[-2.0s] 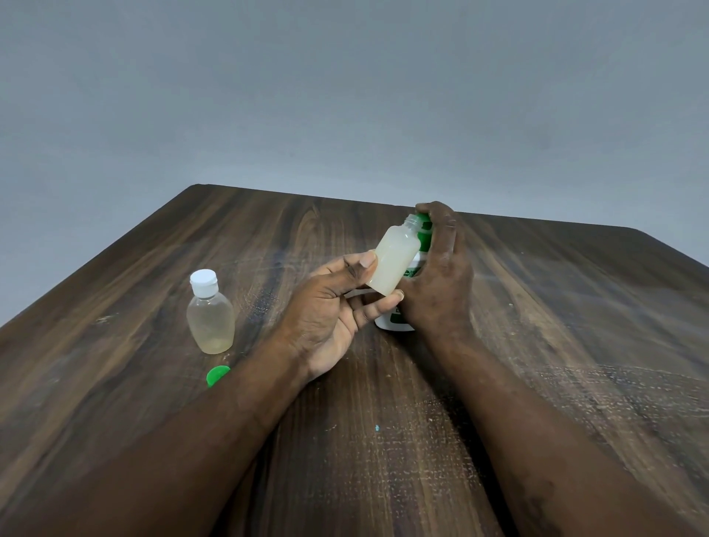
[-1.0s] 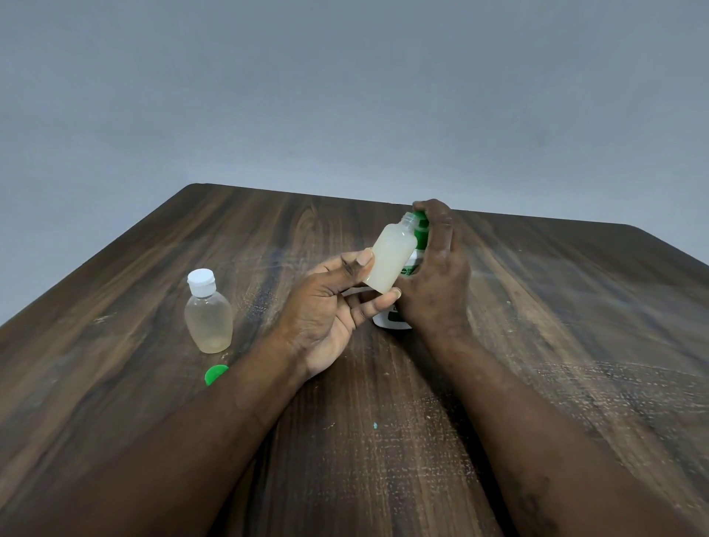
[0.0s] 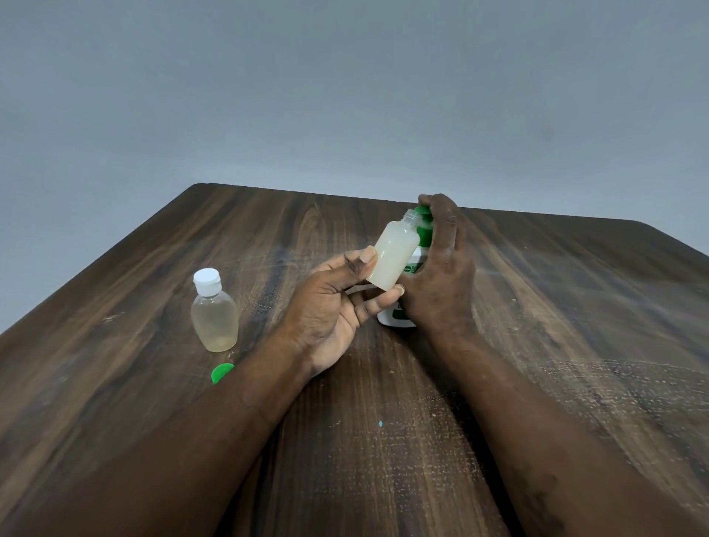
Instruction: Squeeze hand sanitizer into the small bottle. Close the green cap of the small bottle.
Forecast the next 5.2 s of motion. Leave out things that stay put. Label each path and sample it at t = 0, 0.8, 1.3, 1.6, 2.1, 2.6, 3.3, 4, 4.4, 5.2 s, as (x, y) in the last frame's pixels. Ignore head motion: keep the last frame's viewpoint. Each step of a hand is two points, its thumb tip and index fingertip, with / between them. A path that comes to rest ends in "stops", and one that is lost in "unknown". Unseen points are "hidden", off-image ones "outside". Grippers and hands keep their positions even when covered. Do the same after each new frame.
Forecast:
small cloudy plastic bottle: (394, 251) (394, 251) (394, 251) (395, 251) (395, 251) (395, 252) (387, 251) (360, 258) (352, 286) (167, 342)
white sanitizer bottle with green pump: (408, 278) (408, 276) (409, 276) (409, 276) (409, 276) (409, 276) (410, 274) (425, 289) stops
left hand: (373, 252)/(382, 259) (374, 254)/(382, 260) (373, 253)/(384, 259) (374, 254)/(384, 258) (374, 255)/(384, 259) (374, 255)/(385, 259) (365, 257)/(381, 259) (361, 280)/(361, 258) (366, 316)/(357, 285) (189, 384)/(159, 336)
right hand: (388, 260)/(428, 199) (390, 264)/(424, 204) (390, 263)/(428, 204) (391, 264)/(429, 198) (391, 261)/(433, 199) (391, 264)/(431, 201) (385, 262)/(429, 184) (410, 263)/(463, 182) (355, 294)/(378, 248) (215, 400)/(235, 337)

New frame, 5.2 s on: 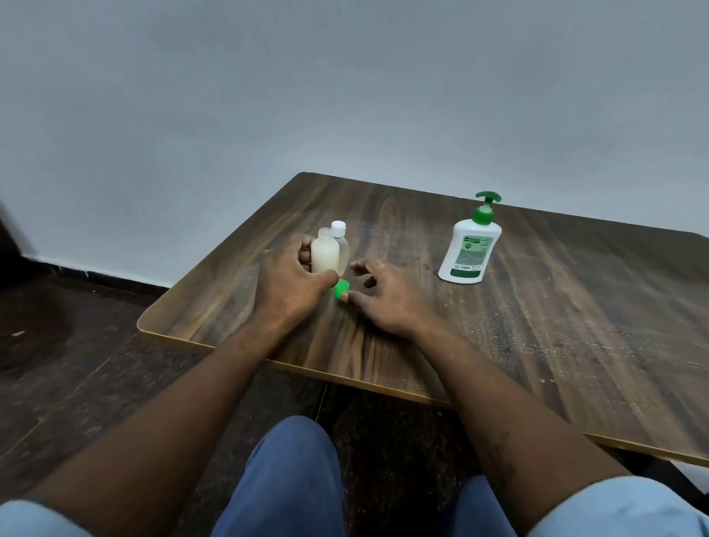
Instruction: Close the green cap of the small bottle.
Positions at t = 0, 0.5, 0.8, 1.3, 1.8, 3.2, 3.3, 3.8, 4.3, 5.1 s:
small cloudy plastic bottle: (325, 254) (339, 273) (397, 270) (411, 272) stops
small green cap: (341, 290) (373, 283) (428, 258) (423, 250) (415, 248) (415, 249) (415, 254) (415, 256) (415, 256) (415, 249)
left hand: (333, 278)/(321, 250) (353, 293)/(337, 265) (406, 288)/(397, 264) (418, 288)/(407, 264) stops
right hand: (342, 293)/(351, 263) (369, 287)/(364, 274) (429, 266)/(434, 251) (427, 256)/(425, 242) (411, 254)/(408, 237) (410, 252)/(413, 242) (399, 249)/(430, 247) (394, 251)/(428, 244) (399, 248)/(409, 234) (408, 255)/(409, 237)

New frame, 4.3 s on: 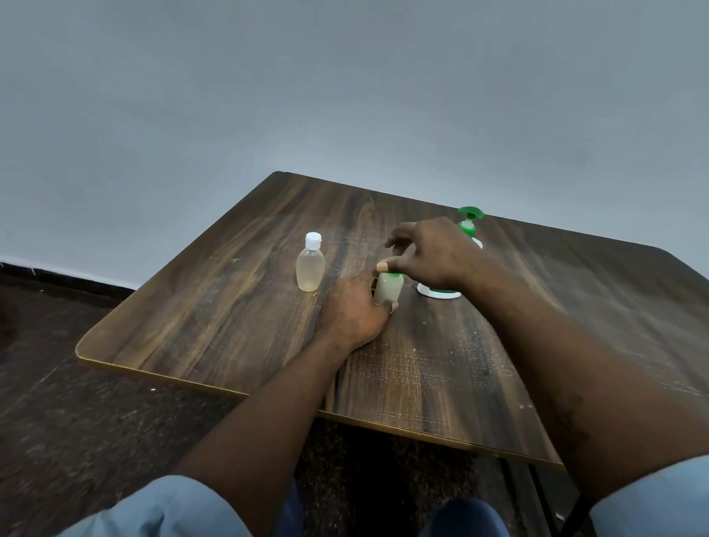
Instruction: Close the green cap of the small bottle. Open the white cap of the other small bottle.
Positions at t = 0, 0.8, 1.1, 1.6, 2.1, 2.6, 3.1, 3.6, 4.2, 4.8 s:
small cloudy plastic bottle: (388, 288) (388, 288) (387, 288) (386, 290) (365, 274) (330, 256) (335, 244) stops
small green cap: (394, 272) (395, 265) (394, 264) (393, 264) (375, 248) (335, 230) stops
small clear oval bottle: (310, 269) (310, 269) (310, 269) (310, 269) (310, 269) (309, 265) (356, 272) (375, 267) stops
small white cap: (314, 240) (314, 240) (314, 240) (314, 240) (314, 240) (314, 241) (362, 247) (383, 244) (387, 245) (389, 246)
left hand: (395, 300)/(381, 271) (395, 301)/(383, 275) (395, 300)/(383, 273) (393, 300)/(383, 279) (325, 285)/(307, 278) (322, 267)/(305, 258) (369, 278)/(355, 266) (380, 276)/(372, 267) (386, 276)/(380, 268) (386, 278)/(380, 269)
right hand: (378, 265)/(388, 249) (387, 271)/(388, 252) (384, 274)/(389, 253) (381, 271)/(390, 257) (363, 252)/(375, 245) (324, 234)/(337, 232) (369, 238)/(371, 239) (367, 248)/(383, 248) (374, 250)/(388, 229) (376, 248)/(392, 237)

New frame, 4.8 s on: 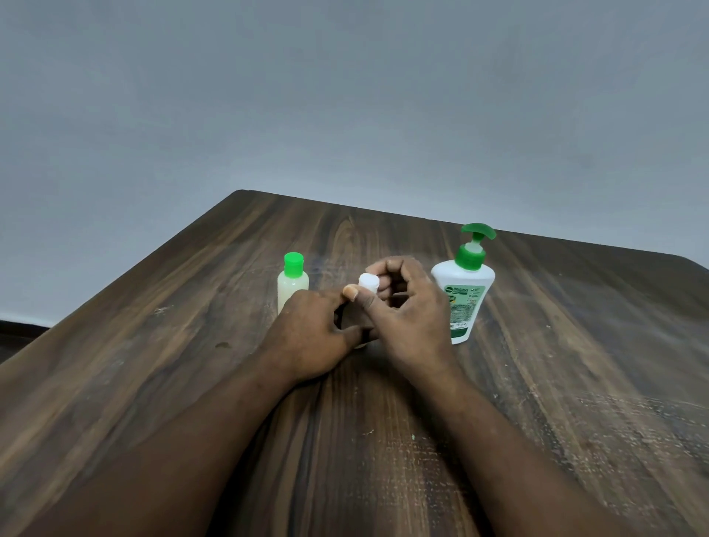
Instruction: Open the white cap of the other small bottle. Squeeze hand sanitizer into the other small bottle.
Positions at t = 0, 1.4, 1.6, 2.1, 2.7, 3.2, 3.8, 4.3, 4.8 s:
small clear oval bottle: (357, 317) (358, 316) (359, 316) (353, 299) (333, 279) (338, 283) (405, 280) (414, 254) (410, 255)
small white cap: (369, 283) (369, 282) (369, 281) (385, 263) hidden hidden hidden hidden hidden
white sanitizer bottle with green pump: (460, 295) (460, 295) (460, 295) (460, 295) (460, 295) (460, 295) (452, 296) (445, 291) (443, 294)
left hand: (369, 326)/(360, 314) (376, 327)/(361, 314) (378, 325)/(363, 298) (372, 311)/(353, 299) (349, 286)/(329, 276) (358, 289)/(336, 285) (421, 285)/(411, 271) (426, 267)/(415, 249) (415, 256)/(416, 228)
right hand: (351, 287)/(373, 271) (358, 287)/(371, 260) (359, 284)/(375, 269) (386, 267)/(387, 248) (350, 312)/(346, 310) (356, 297)/(363, 292) (466, 245)/(503, 212) (425, 275)/(481, 206) (426, 284)/(463, 214)

